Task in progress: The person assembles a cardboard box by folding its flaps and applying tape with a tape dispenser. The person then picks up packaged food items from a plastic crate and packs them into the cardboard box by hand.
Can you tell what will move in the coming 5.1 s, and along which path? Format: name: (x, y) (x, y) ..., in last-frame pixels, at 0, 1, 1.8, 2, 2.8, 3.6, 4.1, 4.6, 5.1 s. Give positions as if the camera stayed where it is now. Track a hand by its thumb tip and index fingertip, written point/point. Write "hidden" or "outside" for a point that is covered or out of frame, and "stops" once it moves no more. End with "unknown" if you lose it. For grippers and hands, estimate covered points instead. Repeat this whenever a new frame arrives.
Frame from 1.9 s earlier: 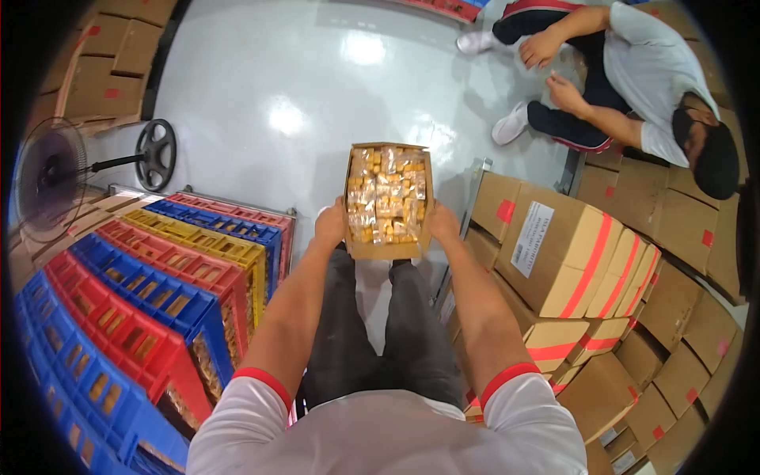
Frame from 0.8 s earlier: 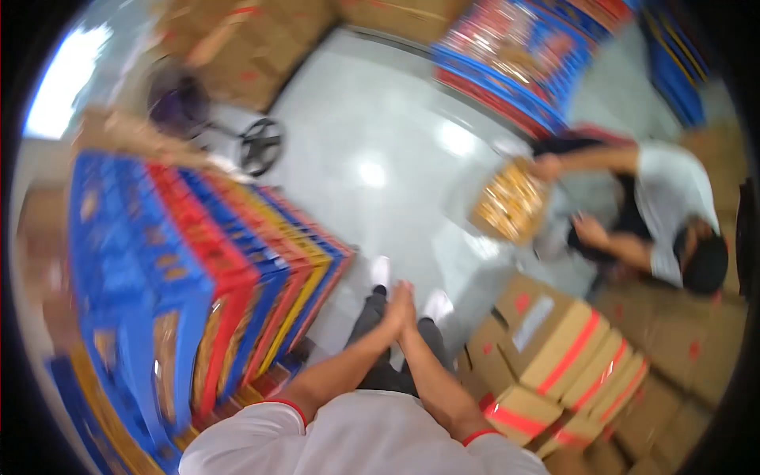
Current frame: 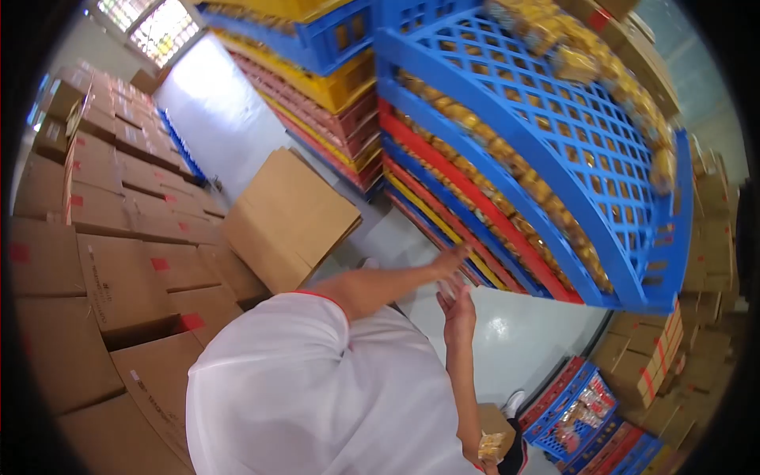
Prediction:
empty brown cardboard box with white label: (290, 221) (260, 208) (221, 202) (186, 196) (187, 200) (181, 178) (157, 214) (179, 210) (177, 209)
left hand: (469, 252)/(467, 252) (317, 269)/(302, 249) (250, 250)/(242, 238) (170, 233)/(173, 238) (235, 185)/(198, 200) (219, 204)/(190, 177) (205, 233)/(175, 249) (222, 221)/(220, 227) (190, 192)/(170, 185)
right hand: (469, 286)/(455, 276) (342, 215)/(354, 204) (316, 156)/(309, 167) (310, 154)/(306, 162) (238, 189)/(237, 184) (215, 152)/(218, 144) (222, 193)/(220, 195) (211, 207)/(196, 201) (205, 196)/(191, 191)

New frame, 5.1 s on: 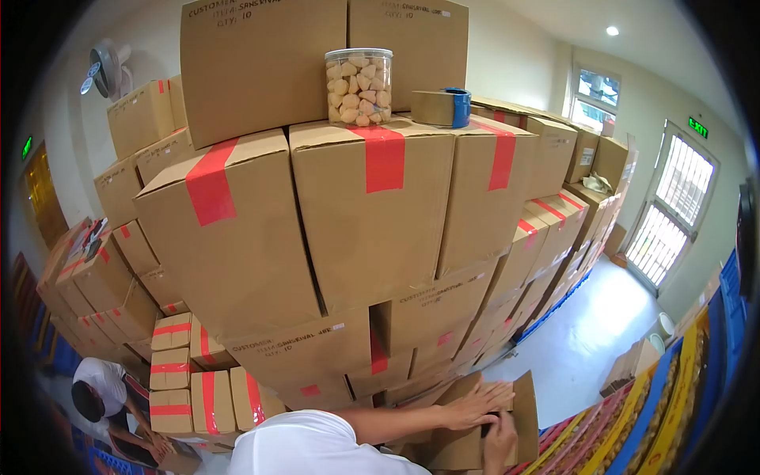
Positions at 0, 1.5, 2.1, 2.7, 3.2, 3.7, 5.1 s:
empty brown cardboard box with white label: (481, 425) (468, 428) (464, 428) (460, 428) (469, 432) stops
blue tape dispenser: (444, 108) (444, 108) (444, 108) (503, 121) (547, 391) (549, 451) (540, 455)
left hand: (496, 420)/(512, 394) (477, 402)/(472, 384) (476, 398)/(468, 388) (476, 399)/(470, 385) (481, 400)/(474, 389) (485, 399)/(480, 386) (480, 405)/(484, 385)
right hand: (488, 424)/(499, 407) (507, 410)/(526, 392) (426, 58)/(458, 58) (492, 101)/(495, 110) (542, 397)/(557, 381) (548, 447)/(561, 449) (548, 450)/(560, 448)

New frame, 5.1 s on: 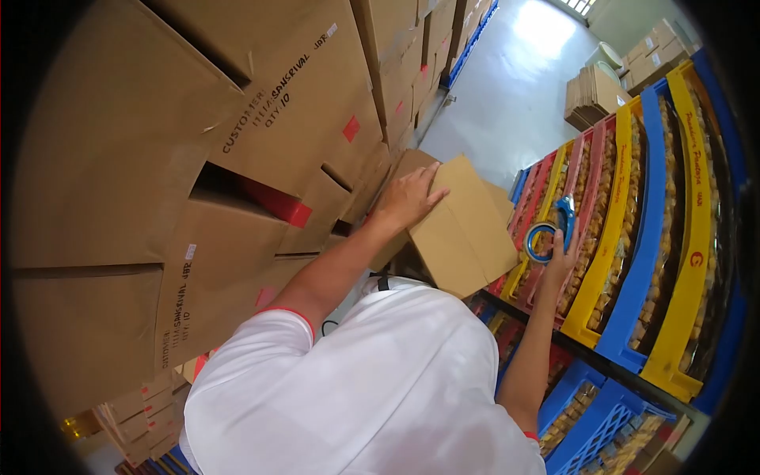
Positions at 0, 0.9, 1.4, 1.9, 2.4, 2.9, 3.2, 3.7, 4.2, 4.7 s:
empty brown cardboard box with white label: (457, 228) (463, 232) (449, 219) (452, 227) (455, 231) (459, 234) (459, 236) (473, 241) (472, 248) (461, 257)
blue tape dispenser: (552, 233) (485, 269) (476, 252) (441, 196) (437, 194) (491, 297) (492, 310) (495, 316) (512, 302) (512, 280)
left hand: (446, 192)/(436, 163) (451, 190)/(441, 159) (459, 212)/(461, 230) (426, 160)/(419, 166) (433, 169)/(434, 177) (435, 169)/(433, 171) (465, 259)/(473, 216) (470, 300)/(505, 287) (505, 249)/(513, 223) (491, 235)/(467, 214)
right hand: (562, 229)/(573, 218) (481, 286)/(501, 259) (476, 271)/(487, 238) (445, 217)/(447, 178) (435, 208)/(443, 176) (491, 312)/(495, 276) (493, 333)/(503, 301) (501, 340)/(510, 312) (519, 308)/(527, 300) (527, 286)/(524, 282)

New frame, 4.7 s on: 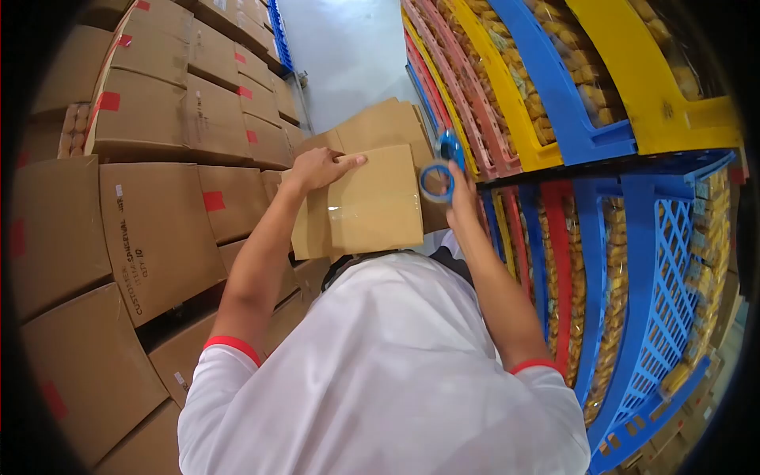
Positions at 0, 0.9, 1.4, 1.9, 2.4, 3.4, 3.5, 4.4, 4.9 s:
empty brown cardboard box with white label: (362, 202) (354, 202) (331, 208) (348, 197) (349, 198) (360, 199) (361, 196) (349, 197) (334, 199)
blue tape dispenser: (443, 167) (450, 171) (446, 198) (384, 162) (381, 150) (467, 248) (460, 238) (452, 197) (413, 110)
left hand: (364, 161)/(342, 162) (327, 167)/(316, 183) (382, 169)/(407, 170) (348, 112)/(349, 123) (346, 117)/(350, 113) (364, 102)/(373, 116) (369, 106)/(374, 111) (416, 193)/(431, 145) (413, 192)/(408, 139)
right hand: (452, 162)/(452, 160) (439, 187)/(472, 158) (438, 221)/(466, 184) (397, 179)/(392, 138) (391, 167)/(389, 129) (471, 269)/(472, 230) (465, 256)/(465, 220) (465, 192)/(461, 187) (408, 113)/(418, 116)

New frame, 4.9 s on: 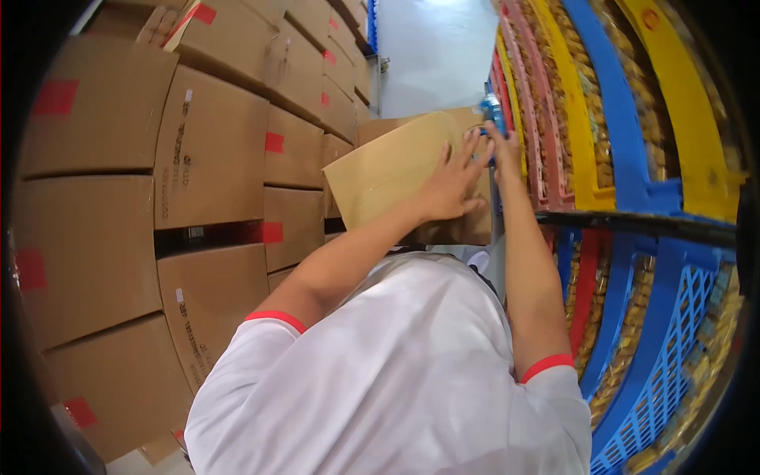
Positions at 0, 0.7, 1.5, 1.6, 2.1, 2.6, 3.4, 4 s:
empty brown cardboard box with white label: (398, 176) (391, 182) (391, 179) (383, 174) (394, 184) (384, 178) (401, 199) (398, 194)
blue tape dispenser: (490, 122) (402, 81) (446, 88) (475, 125) (462, 104) (503, 213) (488, 169) (433, 82)
left hand: (473, 194)/(484, 144) (410, 123)/(407, 134) (422, 126)/(421, 119) (429, 131)/(430, 115) (440, 122)/(433, 129) (460, 155)/(452, 127) (349, 206)/(345, 220) (408, 197)/(375, 145)
right hand: (486, 123)/(493, 129) (399, 91)/(415, 66) (440, 85)/(461, 79) (472, 115)/(481, 114) (468, 97)/(465, 101) (516, 208)/(504, 204) (495, 156)/(485, 157) (426, 89)/(451, 78)

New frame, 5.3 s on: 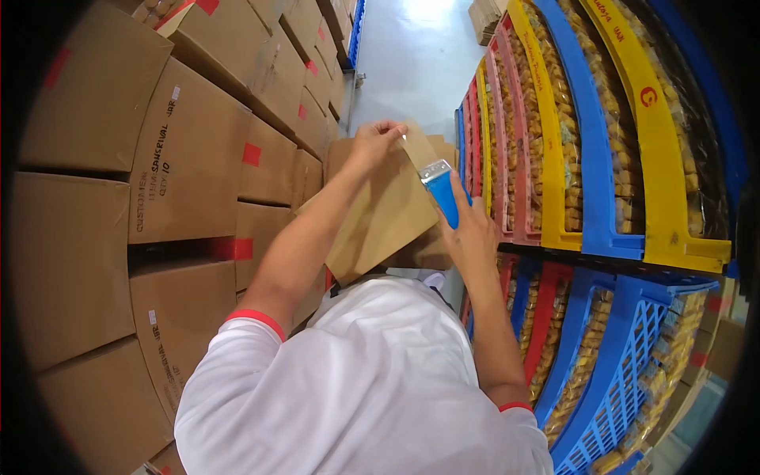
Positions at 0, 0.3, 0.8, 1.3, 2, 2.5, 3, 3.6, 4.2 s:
blue tape dispenser: (441, 192) (420, 170) (421, 169) (471, 237) (492, 262) (474, 226) (456, 150) (385, 117) (439, 149)
left hand: (405, 128)/(407, 133) (397, 127)/(396, 131) (388, 118)/(402, 124) (412, 125)/(414, 134) (455, 220)/(459, 178) (447, 214)/(475, 179) (445, 213)/(455, 164) (383, 152)/(379, 158) (385, 152)/(382, 159)
right hand: (447, 216)/(456, 175) (425, 188)/(428, 151) (428, 190)/(431, 151) (477, 257)/(483, 219) (468, 256)/(468, 233) (488, 224)/(484, 221) (455, 143)/(460, 148) (387, 131)/(404, 111) (432, 150)/(455, 137)

